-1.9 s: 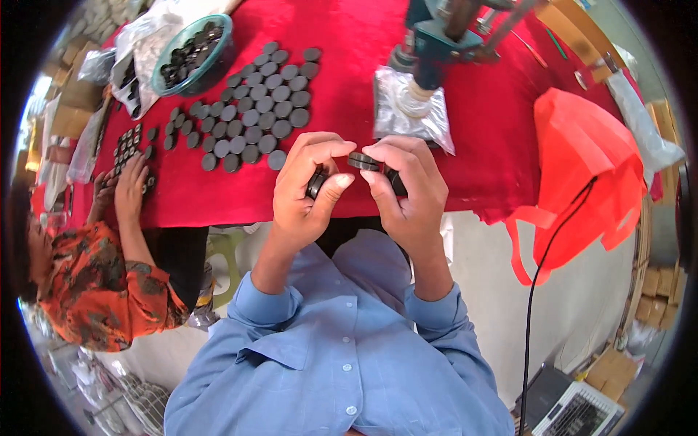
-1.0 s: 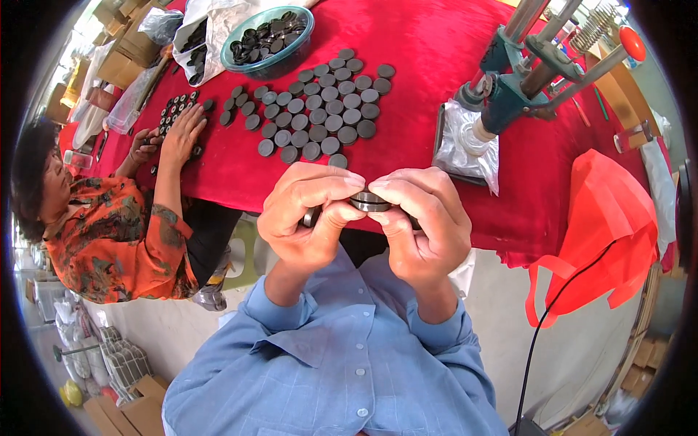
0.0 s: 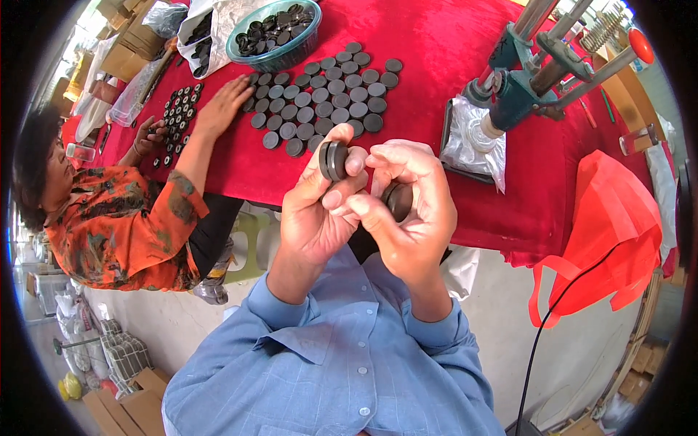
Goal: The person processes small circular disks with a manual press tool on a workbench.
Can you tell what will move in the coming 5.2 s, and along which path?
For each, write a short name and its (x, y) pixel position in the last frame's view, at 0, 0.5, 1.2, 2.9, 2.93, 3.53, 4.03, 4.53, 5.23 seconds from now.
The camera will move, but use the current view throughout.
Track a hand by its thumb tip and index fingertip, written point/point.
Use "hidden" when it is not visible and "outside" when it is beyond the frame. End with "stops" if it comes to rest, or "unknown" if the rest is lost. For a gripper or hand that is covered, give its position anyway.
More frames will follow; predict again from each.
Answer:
small bunch of black disks: (333, 163) (335, 171) (317, 172) hidden hidden (365, 179) (378, 177) (372, 170) (358, 189)
small bunch of black disks: (398, 201) (410, 177) (402, 182) (405, 181) (406, 182) (413, 171) (422, 154) (411, 188) (423, 208)
black round disk: (333, 160) (342, 147) (347, 152) (374, 160) (375, 162) (417, 157) (425, 152) hidden hidden
left hand: (311, 164)/(341, 129) (323, 147)/(351, 128) (333, 159)/(341, 134) (362, 172)/(364, 139) (368, 172)/(369, 150) (352, 160)/(368, 151) (387, 180)/(387, 161) (362, 176)/(370, 154) (376, 199)/(373, 173)
right hand: (358, 192)/(381, 155) (442, 144)/(394, 127) (375, 167)/(372, 140) (371, 174)/(387, 157) (373, 174)/(389, 157) (418, 164)/(418, 130) (422, 156)/(421, 130) (376, 185)/(393, 165) (385, 196)/(403, 178)

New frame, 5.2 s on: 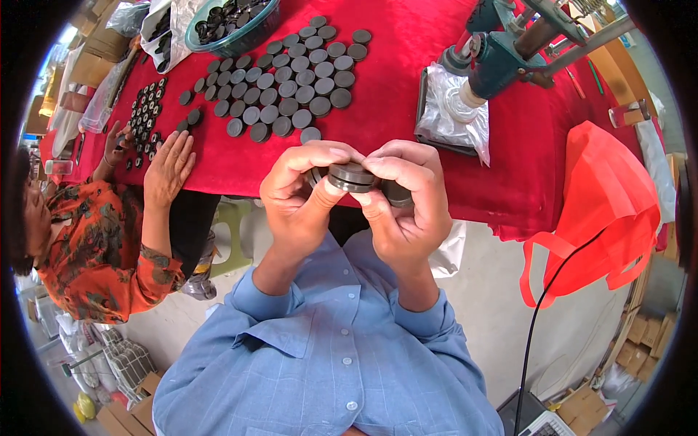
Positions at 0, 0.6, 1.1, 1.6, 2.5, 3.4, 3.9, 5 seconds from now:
small bunch of black disks: (322, 177) (374, 217) (432, 242) hidden hidden hidden hidden hidden
small bunch of black disks: (397, 193) (442, 232) (450, 250) hidden hidden hidden hidden hidden
black round disk: (311, 136) (311, 136) (311, 136) (311, 136) (394, 126) (442, 107) (443, 107) hidden
black round disk: (340, 98) (340, 98) (340, 98) (340, 98) (340, 98) (340, 98) (340, 98) (358, 107)
left hand: (343, 187)/(338, 157) (397, 218)/(396, 198) (430, 251)/(437, 235) (373, 258)/(392, 242) (402, 142)/(387, 105) (463, 121)/(451, 73) (461, 121)/(451, 72) (356, 119)/(356, 101)
right hand: (355, 182)/(371, 161) (411, 224)/(427, 206) (461, 256)/(462, 244) (448, 257)/(442, 245) (607, 66)/(598, 51) unknown

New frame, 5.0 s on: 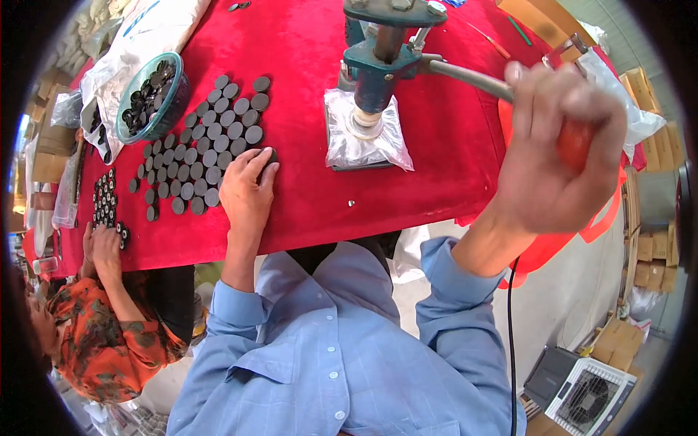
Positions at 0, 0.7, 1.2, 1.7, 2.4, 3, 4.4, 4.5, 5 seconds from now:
black round disk: (268, 157) (347, 124) (346, 124) (349, 127) hidden hidden (409, 136) stops
black round disk: (254, 135) (254, 135) (254, 135) (254, 135) (256, 140) (260, 143) (349, 125) (353, 125) hidden
left hand: (273, 167)/(267, 151) (366, 131)/(343, 93) (364, 131)/(343, 95) (364, 131)/(348, 94) (264, 143)/(257, 127) (348, 145)/(346, 120) (368, 131)/(339, 84) (370, 130)/(339, 84) (263, 126)/(256, 109)

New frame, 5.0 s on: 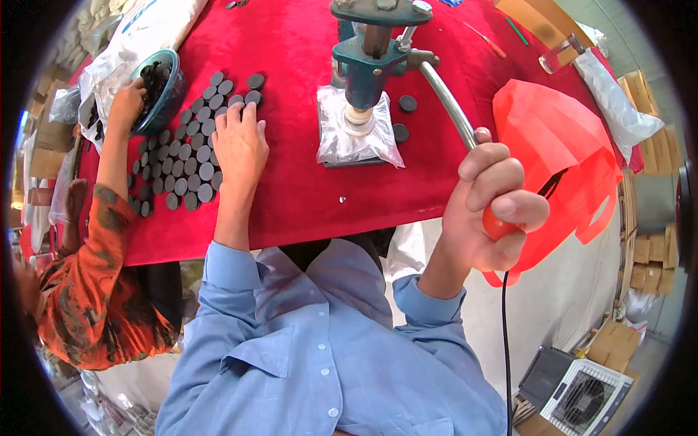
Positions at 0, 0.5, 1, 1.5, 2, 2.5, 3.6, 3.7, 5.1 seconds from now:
black round disk: (243, 113) (250, 138) (328, 122) (344, 122) hidden hidden (399, 110) stops
black round disk: (253, 98) (253, 98) (253, 98) (253, 98) (254, 105) (275, 106) hidden hidden (390, 122)
black round disk: (255, 81) (255, 81) (255, 81) (255, 81) (255, 81) (255, 81) (255, 83) (253, 85) (340, 121)
left hand: (259, 123)/(253, 106) (265, 149)/(267, 124) (337, 133)/(313, 92) (367, 129)/(337, 84) (270, 105)/(258, 93) (285, 107)/(278, 92) (277, 91)/(266, 74) (273, 91)/(264, 73) (366, 129)/(343, 89)
right hand: (523, 241)/(495, 205) (599, 169)/(544, 109) (617, 39)/(534, 12) (629, 100)/(557, 33) (522, 263)/(498, 204) (571, 206)/(526, 153) (526, 252)/(497, 202) (523, 257)/(497, 204) (623, 113)/(550, 49)

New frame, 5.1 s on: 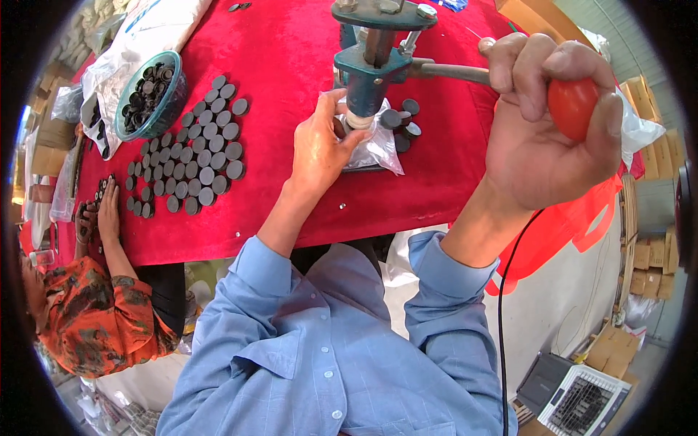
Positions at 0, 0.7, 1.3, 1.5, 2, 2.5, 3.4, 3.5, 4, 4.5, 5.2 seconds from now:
teal manual press with red-knobbed lever: (369, 73) (369, 73) (369, 73) (369, 73) (369, 73) (369, 73) (360, 74) (355, 77) (322, 91) stops
black round disk: (342, 126) (341, 128) (345, 126) (341, 126) (346, 124) (382, 118) (352, 129) stops
left hand: (368, 134)/(346, 94) (360, 135)/(346, 96) (363, 133)/(340, 88) (361, 135)/(338, 90) (368, 138)/(348, 96) (367, 121)/(330, 55) (359, 79)/(365, 76) (352, 83)/(363, 80) (315, 96)/(335, 89) (263, 188)/(252, 170) (262, 181)/(250, 164)
right hand: (627, 128)/(555, 62) (537, 247)/(500, 206) (543, 244)/(505, 204) (516, 252)/(488, 219) (569, 223)/(523, 178) (586, 195)/(533, 155) (601, 130)/(543, 102) (602, 138)/(542, 115) (590, 142)/(513, 108) (609, 152)/(517, 90) (623, 163)/(506, 79)

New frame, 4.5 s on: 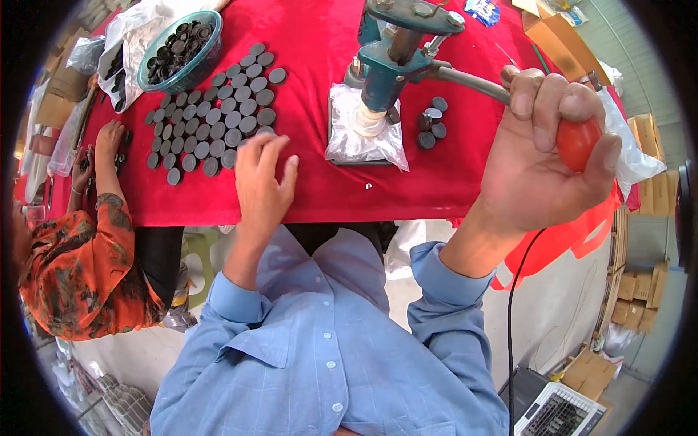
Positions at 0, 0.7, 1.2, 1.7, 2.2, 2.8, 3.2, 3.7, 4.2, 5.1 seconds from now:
teal manual press with red-knobbed lever: (387, 70) (387, 70) (391, 72) (384, 76) (337, 73) (368, 80) (377, 77) stops
black round disk: (265, 134) (265, 134) (265, 134) (265, 134) (265, 134) (265, 134) (265, 134) (265, 134) (281, 138) (351, 118)
left hand: (291, 158)/(285, 138) (291, 151)/(284, 131) (363, 32)/(366, 29) (372, 6)/(383, 11) outside/(347, 4) (345, 16)/(356, 17) (364, 2)/(371, 8) (275, 86)/(272, 75) (290, 150)/(282, 129) (357, 132)/(341, 103)

